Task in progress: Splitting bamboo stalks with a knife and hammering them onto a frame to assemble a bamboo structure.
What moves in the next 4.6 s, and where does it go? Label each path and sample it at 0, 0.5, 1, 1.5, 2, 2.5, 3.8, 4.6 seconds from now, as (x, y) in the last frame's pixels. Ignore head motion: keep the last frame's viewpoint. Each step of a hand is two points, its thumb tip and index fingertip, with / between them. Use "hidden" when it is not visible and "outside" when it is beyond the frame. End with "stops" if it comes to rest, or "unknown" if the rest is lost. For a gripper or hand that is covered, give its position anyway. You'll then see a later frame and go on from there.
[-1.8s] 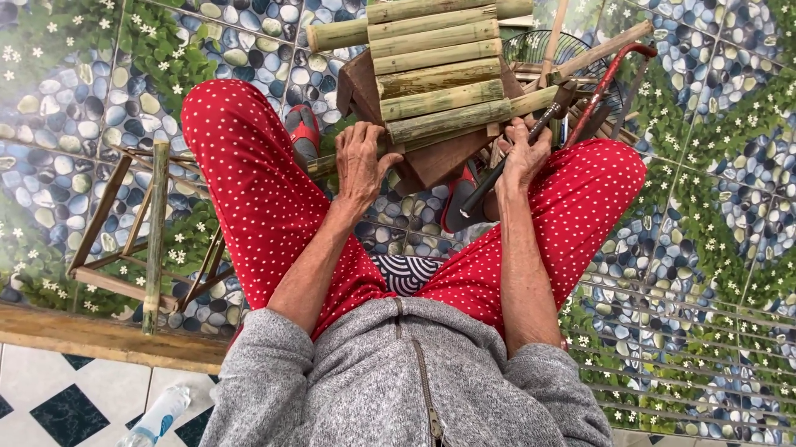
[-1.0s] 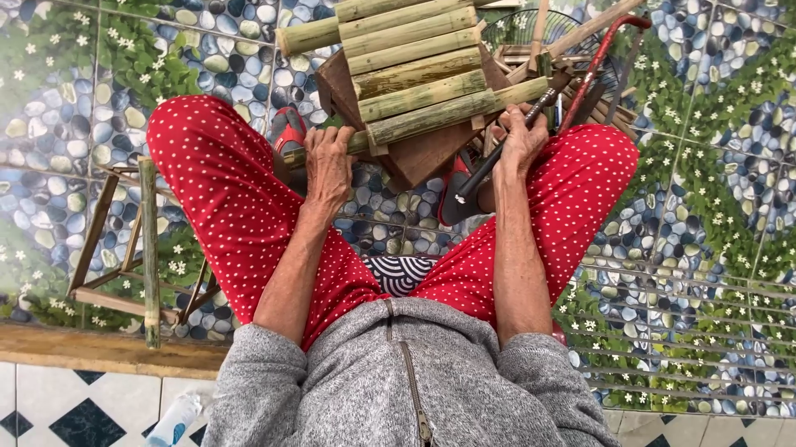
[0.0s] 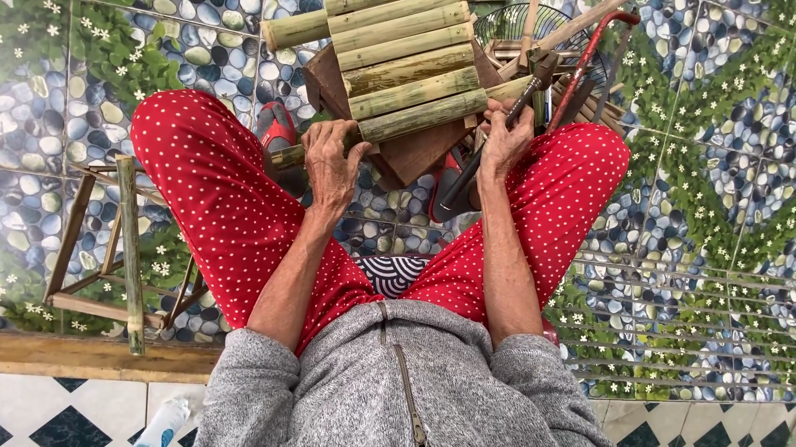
claw hammer with black handle: (501, 132) (494, 130) (498, 128) (520, 124) (587, 95) (568, 119) (520, 123) (521, 126)
left hand: (371, 142)/(355, 126) (366, 142)/(350, 125) (367, 140)/(352, 122) (392, 129)/(388, 109) (444, 82)/(438, 32) (440, 72)/(443, 31) (438, 65)/(438, 27) (434, 65)/(438, 32)
right hand: (496, 112)/(505, 103) (492, 110)/(500, 102) (492, 109)/(500, 100) (517, 102)/(523, 94) (580, 69)/(585, 58) (554, 126)/(551, 128) (514, 132)/(518, 132) (514, 138)/(515, 144)

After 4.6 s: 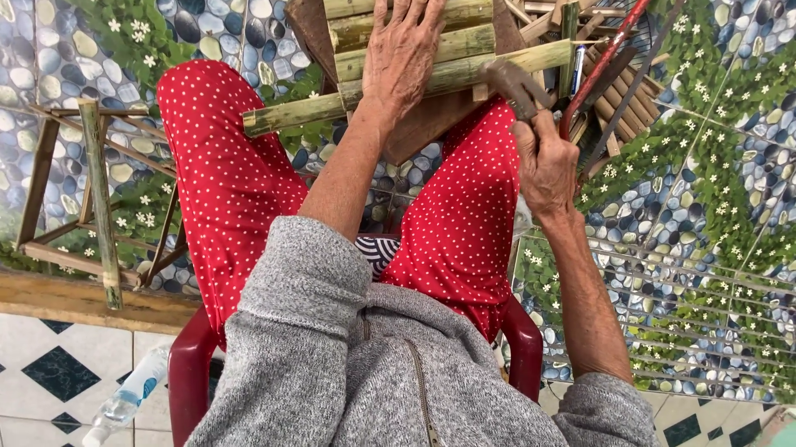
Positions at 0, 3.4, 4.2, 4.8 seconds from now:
claw hammer with black handle: (531, 112) (571, 103) (531, 179) (521, 117)
bamboo slat panel on two poles: (408, 25) (417, 43) outside outside
left hand: (438, 23)/outside (408, 42)/(431, 8) (403, 36)/outside (408, 28)/outside
right hand: (521, 125)/(522, 131) (558, 120)/(547, 121) (527, 190)/(517, 192) (515, 134)/(519, 122)

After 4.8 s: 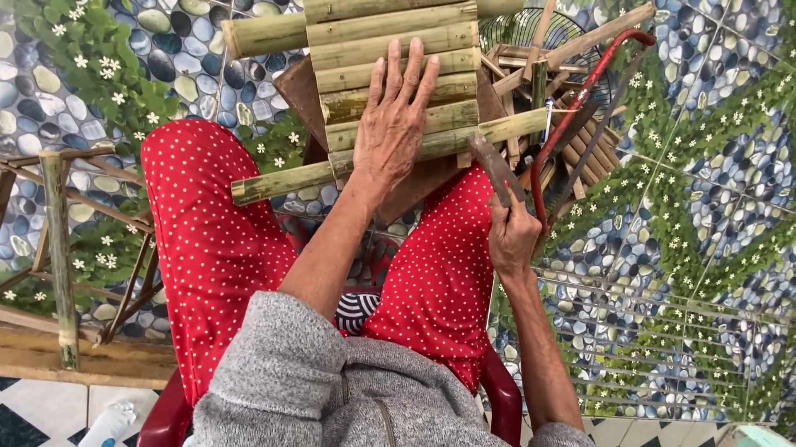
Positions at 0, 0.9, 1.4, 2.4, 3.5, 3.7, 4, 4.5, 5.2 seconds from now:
claw hammer with black handle: (502, 184) (605, 259) (523, 188) (531, 153) (508, 169) (516, 170) (577, 175) (548, 156) (570, 150)
bamboo slat panel on two poles: (396, 77) (398, 93) (405, 93) (406, 91) (411, 93) (407, 92) (410, 89) (425, 88) (467, 105)
left hand: (397, 104)/(436, 57) (405, 99)/(435, 57) (406, 98)/(439, 57) (412, 97)/(441, 58) (407, 99)/(445, 60) (403, 102)/(443, 58) (395, 110)/(443, 62) (426, 107)/(440, 68) (442, 151)/(481, 144)
right hand: (498, 201)/(500, 187) (594, 259)/(568, 263) (513, 188)/(513, 157) (527, 176)/(521, 181) (499, 187)/(508, 188) (508, 191)/(504, 189) (599, 155)/(554, 172) (573, 130)/(544, 140) (596, 121)/(565, 124)

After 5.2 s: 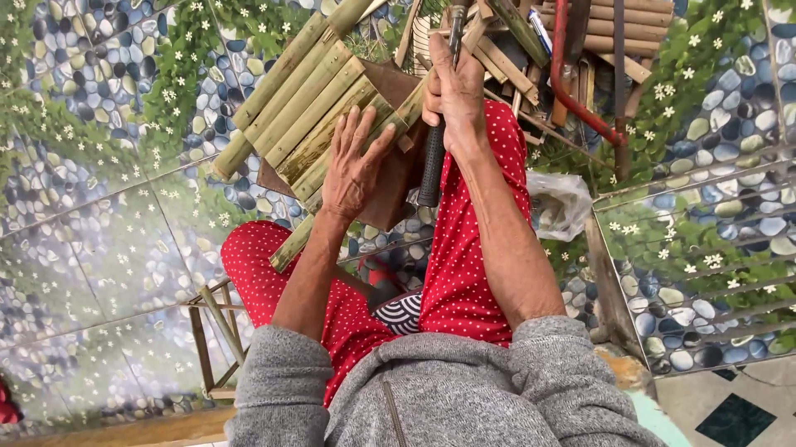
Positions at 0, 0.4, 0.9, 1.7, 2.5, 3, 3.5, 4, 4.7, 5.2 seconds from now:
claw hammer with black handle: (446, 81) (432, 98) (427, 138) (390, 132) (370, 129) (377, 134) (359, 141) (356, 145) (354, 150) (341, 160)
bamboo slat panel on two poles: (323, 117) (311, 121) (298, 133) (298, 135) (292, 136) (308, 132) (302, 129) stops
left hand: (378, 149)/(393, 126) (325, 133)/(311, 96) (313, 145)/(305, 95) (318, 142)/(304, 94) (326, 234)/(290, 206) (315, 235)/(294, 207) (302, 228)/(283, 201) (309, 226)/(288, 202) (307, 222)/(291, 200) (313, 217)/(293, 200)
right hand: (435, 45)/(431, 62) (416, 90)/(419, 115) (422, 151)/(436, 149) (370, 103)/(380, 128) (337, 112)/(342, 93) (338, 107)/(339, 91) (321, 121)/(339, 123) (317, 125)/(334, 126) (313, 131)/(336, 132) (312, 173)/(327, 163)

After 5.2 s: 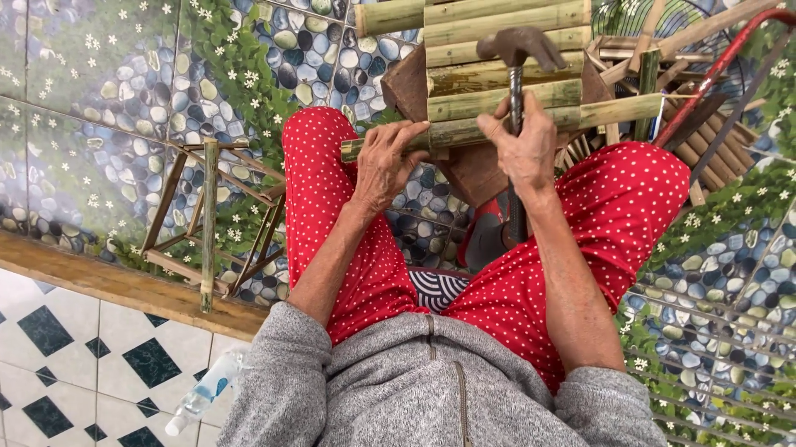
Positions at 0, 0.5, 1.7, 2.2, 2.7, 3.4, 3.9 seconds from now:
claw hammer with black handle: (517, 122) (484, 121) (488, 120) (530, 120) (527, 118) (456, 140) (499, 125)
bamboo slat panel on two poles: (505, 65) (502, 52) (503, 55) (507, 65) (515, 67) (525, 73) (525, 73)
left hand: (428, 153)/(427, 124) (425, 143)/(427, 120) (426, 141)/(426, 119) (437, 144)/(438, 130) (446, 138)/(442, 136) (435, 100)/(438, 75) (445, 129)/(448, 128)
right hand: (479, 114)/(496, 113) (451, 140)/(470, 128) (460, 130)/(472, 126) (500, 115)/(513, 116) (499, 113)/(513, 112) (460, 154)/(461, 121) (471, 142)/(464, 133)

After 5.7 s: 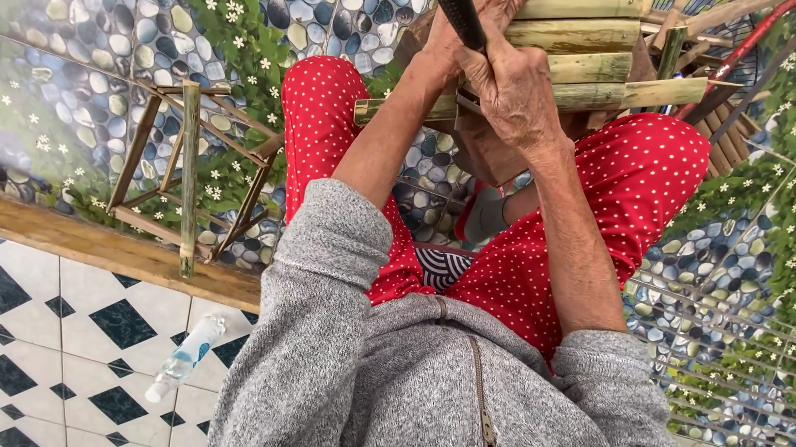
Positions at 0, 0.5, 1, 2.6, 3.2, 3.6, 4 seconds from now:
claw hammer with black handle: (476, 50) (480, 49) (489, 54) (586, 35) (597, 113) (597, 113) (524, 162)
bamboo slat panel on two poles: hidden hidden (547, 49) (563, 25) (563, 25) (563, 25) (545, 23)
right hand: (463, 52)/(464, 2) (460, 43)/outside (474, 39)/(499, 66) (570, 31)/(561, 25) (630, 45)/(621, 4) (608, 73)/(601, 29) (517, 138)/(509, 130)

